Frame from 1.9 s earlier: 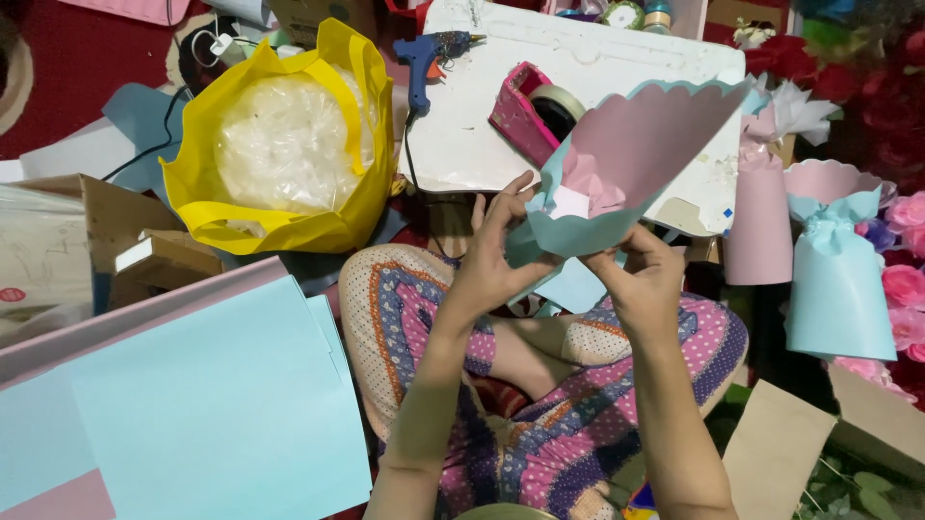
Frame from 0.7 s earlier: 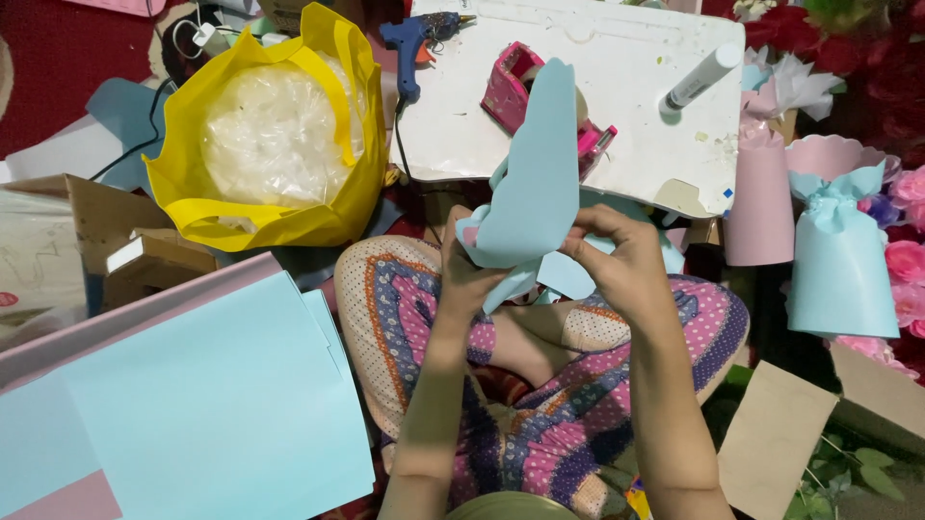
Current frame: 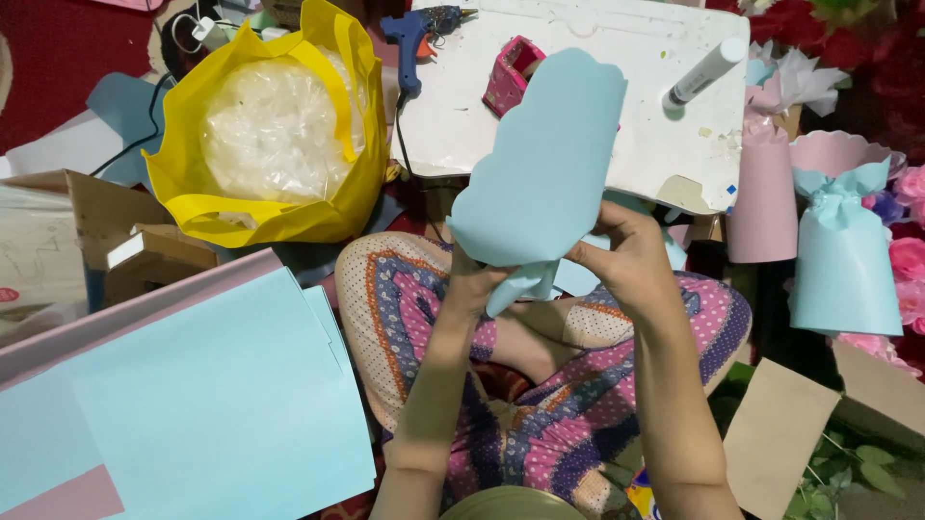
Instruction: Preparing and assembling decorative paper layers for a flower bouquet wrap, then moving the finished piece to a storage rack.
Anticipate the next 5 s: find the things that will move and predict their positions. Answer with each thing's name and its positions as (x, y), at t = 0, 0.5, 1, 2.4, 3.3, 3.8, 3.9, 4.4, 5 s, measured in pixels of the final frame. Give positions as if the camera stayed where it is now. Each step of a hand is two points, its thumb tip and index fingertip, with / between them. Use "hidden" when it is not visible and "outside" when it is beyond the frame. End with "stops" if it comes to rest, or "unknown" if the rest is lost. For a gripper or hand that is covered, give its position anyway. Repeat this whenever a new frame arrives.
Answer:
blue and pink scalloped paper bouquet wrap: (539, 181) (532, 186) (542, 187) (569, 145) (549, 144) (545, 148) (544, 150) (486, 158) (507, 162)
left hand: (530, 260)/(512, 222) (519, 261)/(509, 217) (521, 281)/(511, 221) (558, 250)/(507, 202) (542, 238)/(515, 206) (543, 227)/(509, 199) (539, 228)/(507, 201) (497, 229)/(470, 210) (503, 233)/(474, 202)
right hand: (541, 244)/(555, 223) (556, 242)/(566, 239) (556, 239)/(591, 206) (545, 231)/(574, 191) (547, 220)/(556, 218) (570, 247)/(556, 235) (571, 247)/(556, 233) (609, 118)/(608, 110) (627, 139)/(627, 146)

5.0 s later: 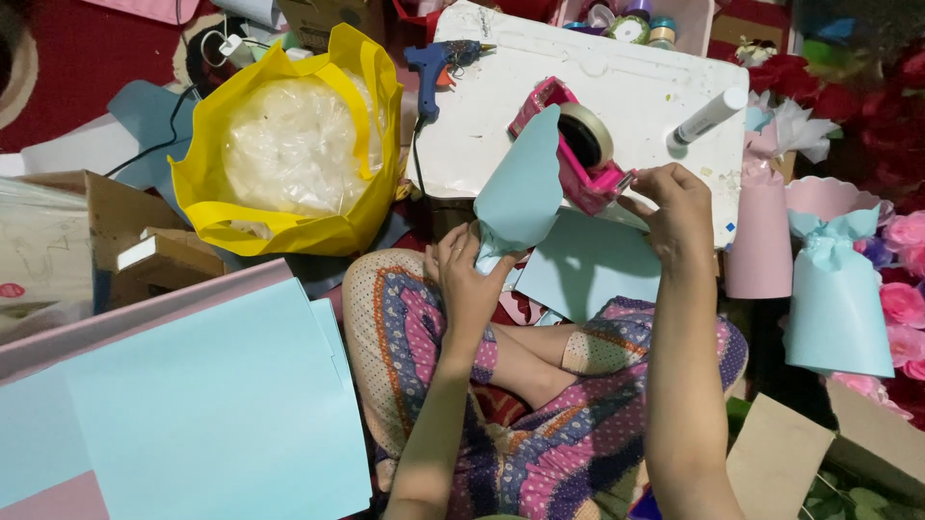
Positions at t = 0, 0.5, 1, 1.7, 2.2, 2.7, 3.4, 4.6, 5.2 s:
blue and pink scalloped paper bouquet wrap: (520, 191) (530, 193) (530, 193) (551, 180) (556, 171) (551, 162) (532, 180) (529, 234) (518, 224)
left hand: (513, 258)/(486, 227) (523, 260)/(502, 243) (526, 257)/(499, 232) (538, 252)/(515, 221) (532, 237)/(496, 209) (523, 235)/(488, 211) (543, 258)/(507, 210) (521, 277)/(484, 229) (531, 281)/(510, 230)
right hand: (638, 175)/(637, 181) (654, 233)/(654, 242) (631, 219)/(645, 208) (640, 215)/(640, 208) (541, 244)/(546, 251) (537, 242)/(553, 244) (545, 246)/(561, 252) (564, 282)/(565, 294) (558, 282)/(558, 287)

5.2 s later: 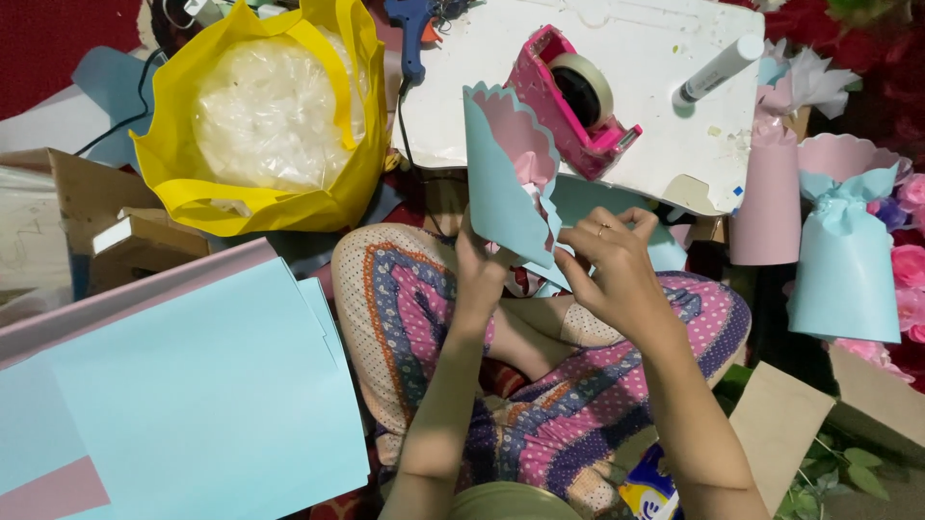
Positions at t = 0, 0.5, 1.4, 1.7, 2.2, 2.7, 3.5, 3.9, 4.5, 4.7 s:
blue and pink scalloped paper bouquet wrap: (512, 188) (516, 181) (504, 193) (507, 209) (494, 185) (497, 198) (503, 197) (531, 185) (542, 180) (532, 184)
left hand: (526, 248)/(504, 195) (532, 246)/(502, 200) (521, 266)/(494, 211) (517, 272)/(492, 221) (480, 294)/(457, 250) (508, 292)/(483, 244) (520, 274)/(496, 225) (518, 230)/(527, 267) (525, 228)/(509, 207) (525, 228)/(485, 201)
right hand: (554, 249)/(555, 253) (555, 236)/(558, 248) (534, 250)/(555, 224) (546, 262)/(558, 224) (564, 242)/(562, 242) (562, 230)/(581, 217) (540, 237)/(560, 214) (545, 247)/(541, 220) (534, 238)/(538, 223) (597, 223)/(595, 213)

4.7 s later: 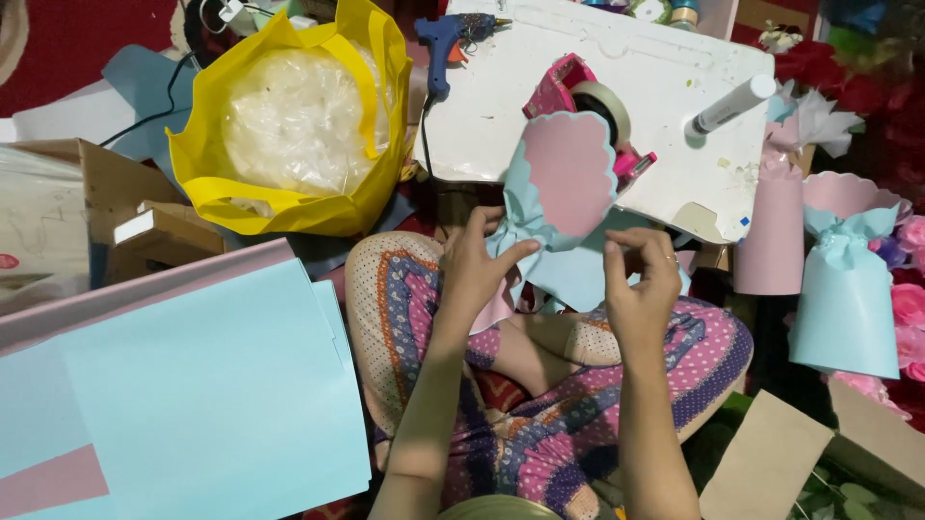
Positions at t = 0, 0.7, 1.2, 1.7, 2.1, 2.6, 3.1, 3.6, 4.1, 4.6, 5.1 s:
blue and pink scalloped paper bouquet wrap: (546, 202) (550, 214) (537, 224) (507, 202) (488, 196) (478, 144) (467, 138) (465, 172) stops
pink tape dispenser: (590, 113) (590, 113) (590, 113) (590, 113) (590, 113) (592, 130) (593, 125) (608, 114) (620, 120) (623, 123) (634, 110)
strip of clear tape: hidden hidden hidden hidden hidden hidden hidden (654, 180) (700, 258) (672, 271) hidden
left hand: (541, 244)/(501, 215) (525, 257)/(507, 229) (520, 268)/(504, 226) (482, 264)/(458, 220) (500, 269)/(476, 228) (491, 186)/(449, 182) (473, 176)/(443, 158) (632, 190)/(619, 176) (632, 189)/(619, 174) (649, 182)/(655, 183) (637, 178)/(638, 191)
right hand: (610, 243)/(609, 234) (542, 261)/(543, 252) (561, 244)/(561, 221) (780, 219)/(845, 191) (641, 155)/(644, 139) (638, 152)/(634, 157) (633, 148)/(634, 153) (663, 169)/(662, 175) (779, 338)/(784, 348) (705, 344)/(706, 337) (675, 341)/(682, 323)

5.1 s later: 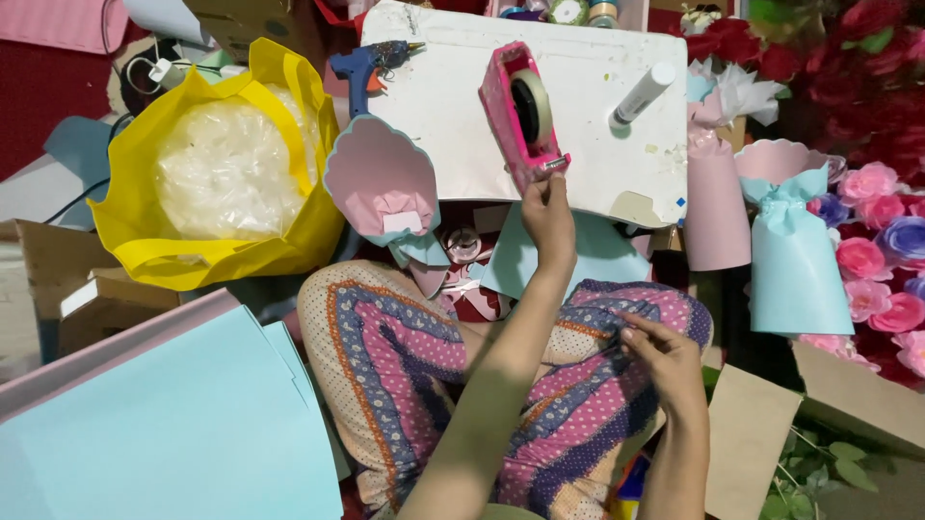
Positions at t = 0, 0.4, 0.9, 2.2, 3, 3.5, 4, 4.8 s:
blue and pink scalloped paper bouquet wrap: (387, 195) (387, 195) (387, 195) (382, 193) (393, 186) (400, 179) (415, 176) (422, 175)
pink tape dispenser: (522, 118) (535, 112) (552, 108) (505, 117) stops
left hand: (560, 178)/(564, 190) (553, 181)/(555, 189) (553, 180)/(552, 191) (385, 255)/(386, 247) (389, 241)/(387, 237) (398, 231)/(388, 230) (409, 225)/(396, 221) (406, 218)/(392, 215)
right hand: (624, 332)/(630, 312) (604, 333)/(605, 315) (590, 329)/(593, 318) (489, 283)/(527, 305) (492, 245)/(524, 268) (496, 234)/(516, 258) (500, 242)/(514, 253) (443, 229)/(469, 218)

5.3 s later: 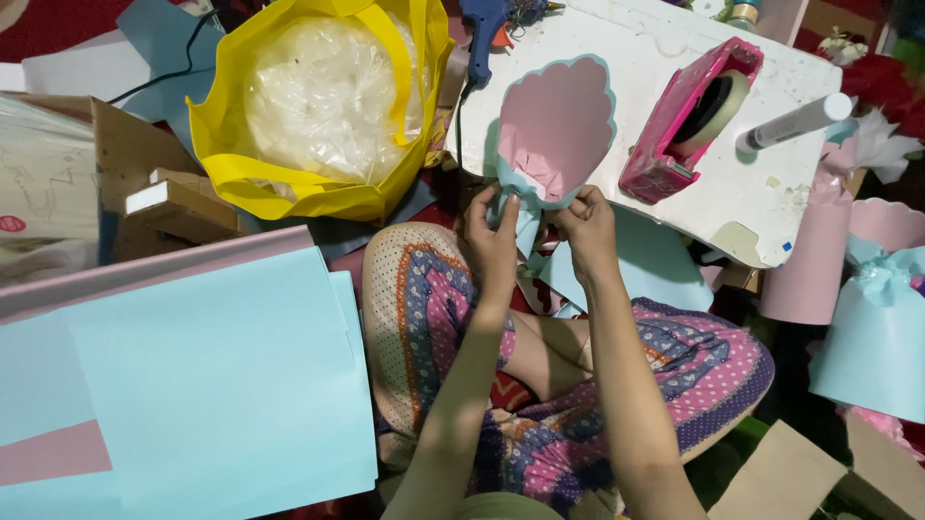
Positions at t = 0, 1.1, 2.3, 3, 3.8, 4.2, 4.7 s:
blue and pink scalloped paper bouquet wrap: (549, 152) (587, 186) (614, 199) (562, 195) (528, 175) (527, 176) (536, 177)
strip of clear tape: hidden (564, 252) (589, 270) (584, 262) (589, 270) (600, 270) (609, 274)
left hand: (520, 199)/(502, 190) (538, 224)/(543, 222) (594, 296)/(543, 229) (554, 265)/(522, 227) (534, 247)/(507, 208) (529, 248)/(501, 207) (535, 250)/(511, 210)
right hand: (546, 209)/(564, 196) (584, 248)/(621, 246) (591, 260)/(632, 262) (591, 264)/(634, 254) (631, 293)/(644, 292) (637, 294)/(645, 286) (652, 311)/(661, 294)

